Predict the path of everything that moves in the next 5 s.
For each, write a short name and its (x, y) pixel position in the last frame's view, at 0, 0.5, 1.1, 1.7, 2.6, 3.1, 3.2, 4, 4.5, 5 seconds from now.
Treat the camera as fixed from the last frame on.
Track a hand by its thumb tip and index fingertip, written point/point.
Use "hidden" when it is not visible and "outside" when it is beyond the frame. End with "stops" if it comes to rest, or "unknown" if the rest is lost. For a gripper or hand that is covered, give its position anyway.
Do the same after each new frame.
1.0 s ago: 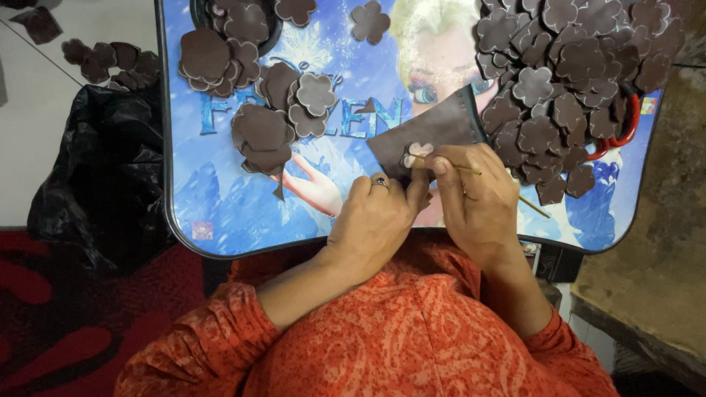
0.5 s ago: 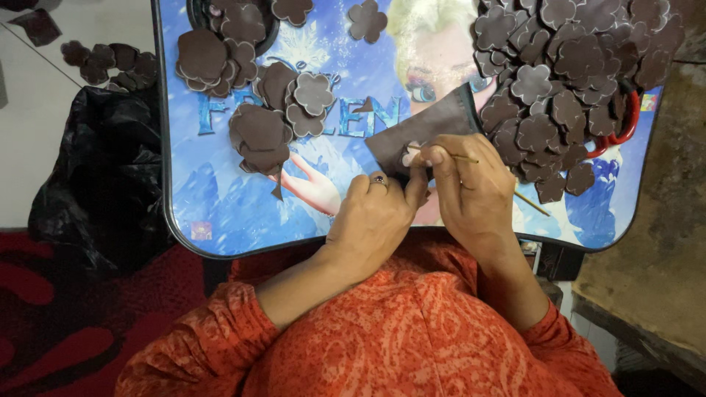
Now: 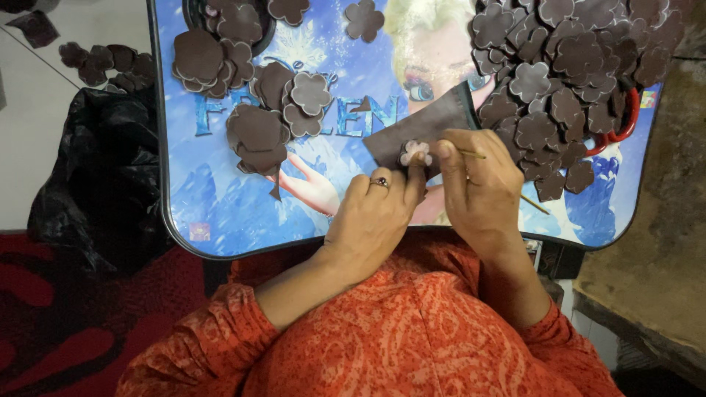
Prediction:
thin golden tracing pen: (459, 151) (465, 154) (465, 155) (475, 161) (470, 176) (487, 171) (479, 176) (459, 185) (468, 182) (454, 176)
left hand: (400, 200)/(412, 159) (403, 195)/(415, 152) (401, 195)/(417, 156) (402, 190)/(421, 147) (402, 191)/(422, 148) (402, 183)/(422, 147) (403, 180)/(423, 147) (412, 168)/(422, 152) (409, 166)/(423, 151) (406, 156)/(414, 154)
right hand: (444, 141)/(446, 139) (449, 144)/(450, 145) (450, 146)/(448, 147) (459, 152)/(462, 152) (451, 168)/(452, 168) (468, 161)/(467, 165) (461, 167)/(460, 169) (439, 177)/(439, 177) (447, 176)/(448, 176) (434, 169)/(432, 171)

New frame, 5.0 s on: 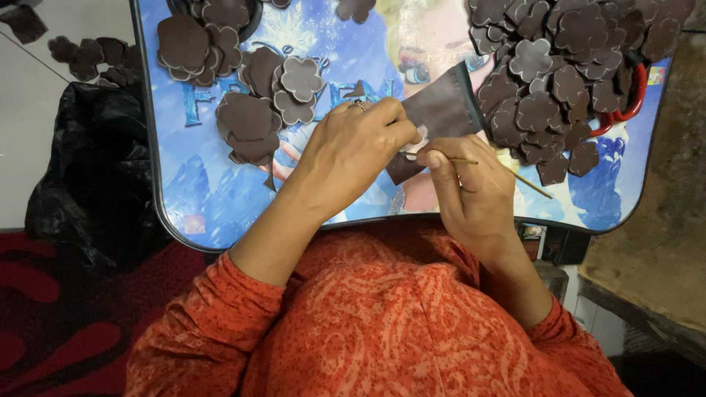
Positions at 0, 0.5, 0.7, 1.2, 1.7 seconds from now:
small pink flower template: (416, 140) (415, 141) (415, 144) (416, 140) (387, 110)
thin golden tracing pen: (451, 159) (446, 161) (449, 165) (502, 141) (464, 127)
left hand: (401, 140)/(409, 138) (397, 141)/(411, 137) (397, 143)/(412, 137) (409, 148)/(408, 124) (372, 116)/(363, 103)
right hand: (430, 152)/(428, 154) (425, 156)/(427, 154) (427, 159)/(429, 158) (504, 141)/(483, 146) (440, 139)/(454, 117)

